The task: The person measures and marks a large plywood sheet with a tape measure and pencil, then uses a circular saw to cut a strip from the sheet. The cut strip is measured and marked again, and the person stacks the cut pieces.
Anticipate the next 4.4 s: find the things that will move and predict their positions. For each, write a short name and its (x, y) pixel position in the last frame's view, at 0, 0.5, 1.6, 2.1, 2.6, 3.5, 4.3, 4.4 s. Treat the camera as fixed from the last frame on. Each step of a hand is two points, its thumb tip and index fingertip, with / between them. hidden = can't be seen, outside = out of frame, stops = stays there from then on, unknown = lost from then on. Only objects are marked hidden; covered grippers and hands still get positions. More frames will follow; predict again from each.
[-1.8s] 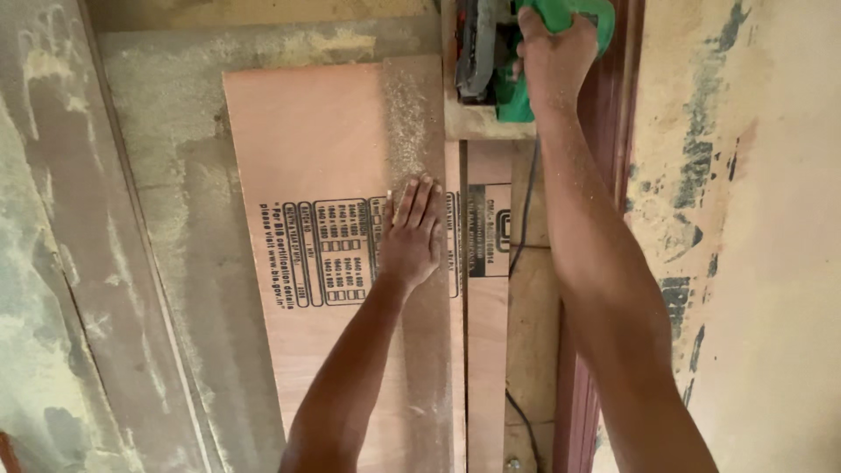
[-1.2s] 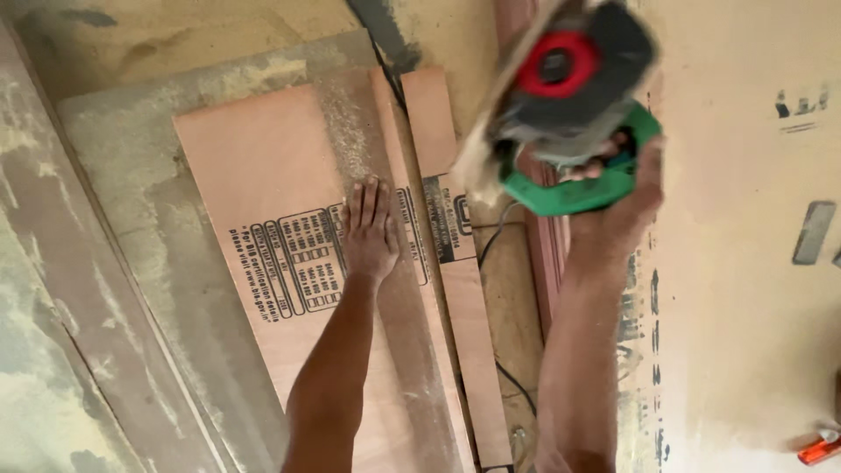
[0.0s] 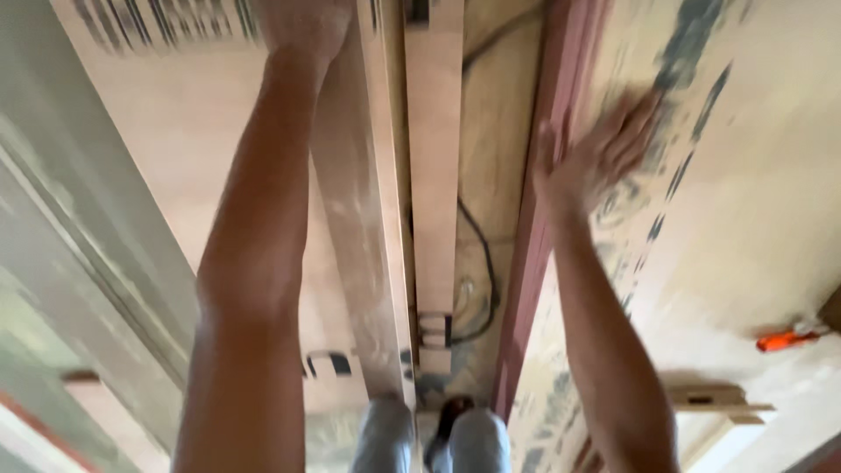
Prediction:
plywood strip with black print: (434, 158) (434, 158) (450, 332) (370, 356) (327, 337) (229, 330) (280, 381) (285, 362)
left hand: outside (394, 278)/(379, 252) (342, 411)/(342, 405) (342, 409)/(360, 397) (339, 404)/(344, 396) (279, 418)/(254, 410) (276, 415)/(254, 403) (269, 415)/(258, 395)

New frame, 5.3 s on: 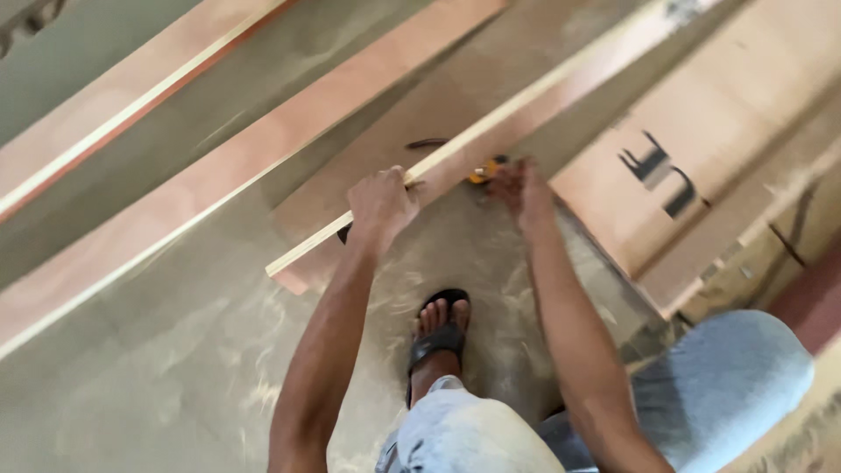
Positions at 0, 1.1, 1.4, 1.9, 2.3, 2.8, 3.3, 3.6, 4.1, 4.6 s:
plywood strip with black print: (506, 129) (350, 138) (290, 127) (240, 124) (240, 124) (240, 124) (224, 133) (208, 151) (216, 172) (220, 174)
left hand: (423, 188)/(402, 186) (211, 259)/(118, 298) (289, 257)/(222, 259) (289, 239)/(263, 227) (285, 204)/(253, 188) (252, 207)/(224, 193) (259, 212)/(222, 204) (252, 214)/(203, 218) (243, 212)/(192, 226) (248, 210)/(195, 224)
right hand: (529, 158)/(513, 168) (396, 109)/(398, 108) (324, 96)/(321, 100) (307, 185)/(311, 192) (346, 152)/(343, 120) (338, 140)/(342, 103) (250, 147)/(220, 90) (245, 159)/(213, 103) (245, 187)/(217, 129) (253, 189)/(223, 131)

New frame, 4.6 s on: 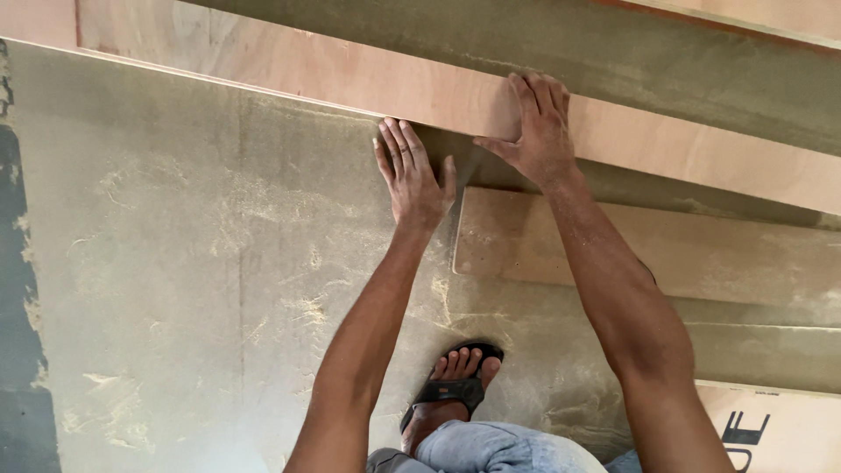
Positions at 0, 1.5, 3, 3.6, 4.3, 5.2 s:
plywood strip with black print: (460, 100) (475, 102) (505, 128) stops
yellow and black tape measure: hidden hidden (643, 329) (596, 306) (462, 234) (440, 225)
red pencil: hidden hidden (689, 398) (658, 298) (661, 260) (635, 247)
left hand: (449, 158)/(398, 123) (442, 158)/(395, 123) (627, 339)/(663, 323) (582, 307)/(602, 261) (471, 238)/(474, 220) (452, 220)/(444, 214)
right hand: (474, 147)/(514, 77) (477, 146)/(518, 82) (681, 405)/(686, 391) (633, 284)/(619, 281) (631, 250)/(633, 243) (612, 238)/(617, 232)

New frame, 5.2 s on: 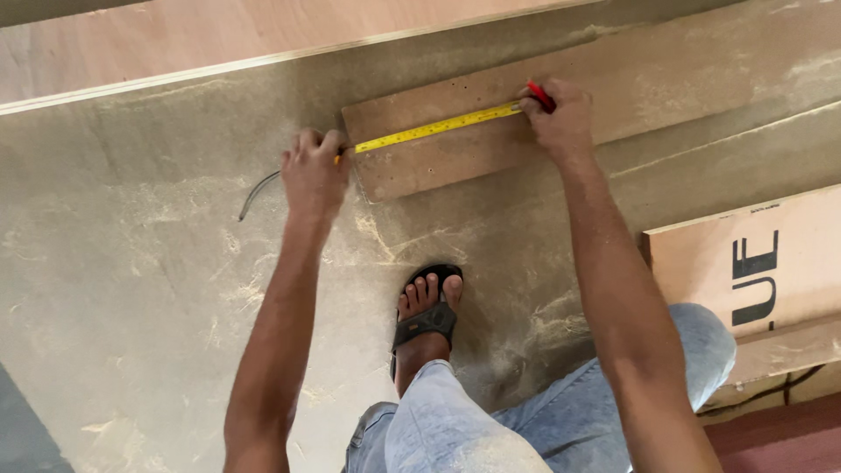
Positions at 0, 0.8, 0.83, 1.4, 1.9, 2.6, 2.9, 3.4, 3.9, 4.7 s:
plywood strip with black print: (315, 26) (315, 26) (315, 26) (315, 26) (315, 26) (315, 26) (315, 26) (315, 26) (315, 26) (340, 8)
yellow and black tape measure: (334, 158) (328, 154) (327, 153) (330, 158) (330, 156) (333, 156) (333, 154) (333, 155) (332, 155) (290, 149)
red pencil: (540, 96) (494, 95) (493, 95) (495, 104) (493, 106) (494, 111) (494, 112) (493, 112) (493, 113) outside
left hand: (353, 151)/(343, 147) (341, 150)/(338, 145) (341, 151)/(337, 145) (341, 152)/(339, 147) (341, 153)/(338, 147) (342, 153)/(338, 147) (342, 152)/(338, 146) (342, 153)/(338, 147) (342, 153)/(338, 146) (297, 138)/(302, 135)
right hand: (525, 102)/(528, 94) (483, 104)/(483, 98) (483, 104)/(483, 98) (486, 105)/(486, 99) (484, 108)/(485, 100) (484, 110)/(486, 100) (484, 109)/(486, 100) (483, 110)/(486, 100) (484, 110)/(486, 100) (410, 51)/outside

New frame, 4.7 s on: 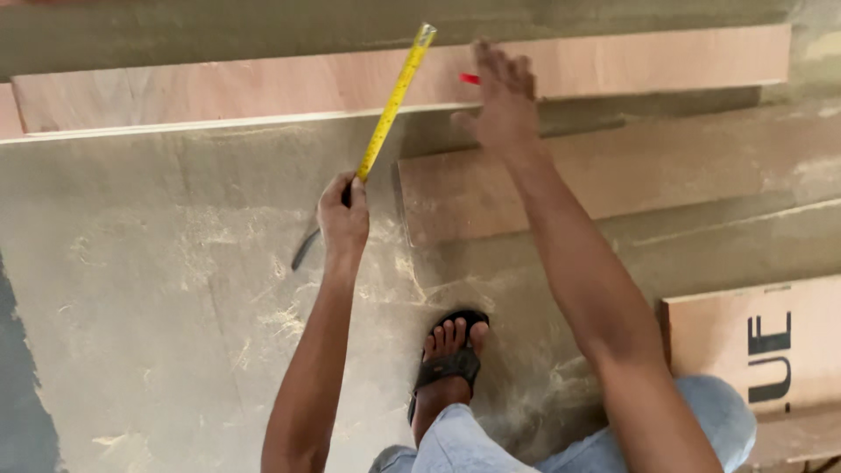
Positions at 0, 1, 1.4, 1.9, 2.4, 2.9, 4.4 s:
plywood strip with black print: (407, 80) (507, 167) stops
yellow and black tape measure: (350, 192) (483, 214) (401, 190) (518, 158) (508, 163) (395, 183) (411, 178)
red pencil: (472, 79) (530, 232) (771, 168) (675, 225) (674, 226) (563, 187) (548, 174)
left hand: (358, 184)/(361, 181) (495, 213)/(491, 208) (419, 189)/(413, 190) (532, 156)/(521, 156) (518, 164)/(509, 159) (413, 183)/(401, 176) (426, 178)/(417, 176)
right hand: (464, 121)/(483, 58) (539, 223)/(532, 208) (757, 163)/(765, 147) (671, 204)/(688, 189) (697, 202)/(654, 194) (543, 181)/(541, 173) (525, 172)/(520, 166)

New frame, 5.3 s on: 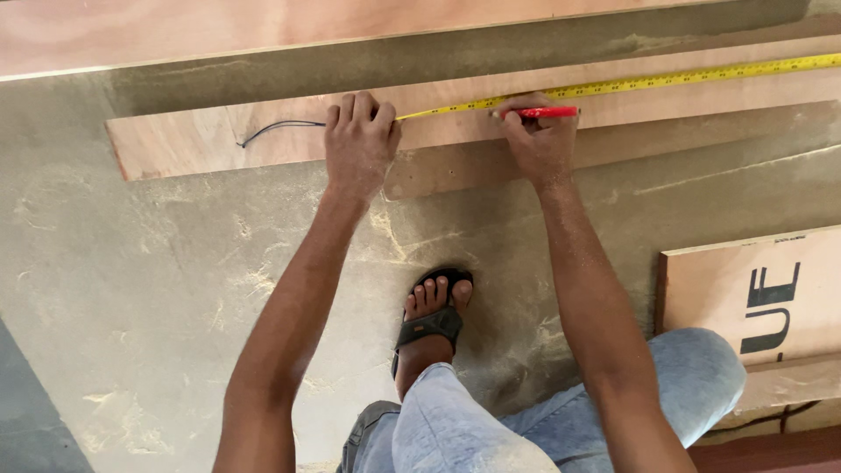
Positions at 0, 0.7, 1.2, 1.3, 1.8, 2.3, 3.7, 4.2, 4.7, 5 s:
yellow and black tape measure: (378, 122) (378, 121) (383, 120) (384, 127) (399, 209) (416, 122) (546, 114) (553, 116) (555, 116) (562, 116)
red pencil: (537, 113) (538, 111) (569, 138) (570, 145) (554, 178) (452, 143) (565, 119) (571, 115) (572, 115) (579, 112)
left hand: (400, 121)/(386, 119) (397, 120)/(385, 117) (399, 121)/(390, 117) (402, 127)/(395, 125) (437, 166)/(433, 182) (373, 93)/(393, 91) (398, 148)/(397, 137) (447, 155)/(449, 124) (449, 165)/(450, 128) (454, 167)/(457, 129)
right hand: (510, 113)/(505, 110) (512, 117)/(504, 113) (540, 146)/(527, 143) (541, 152)/(528, 148) (519, 165)/(511, 156) (423, 131)/(425, 117) (524, 120)/(545, 103) (533, 119)/(555, 105) stops

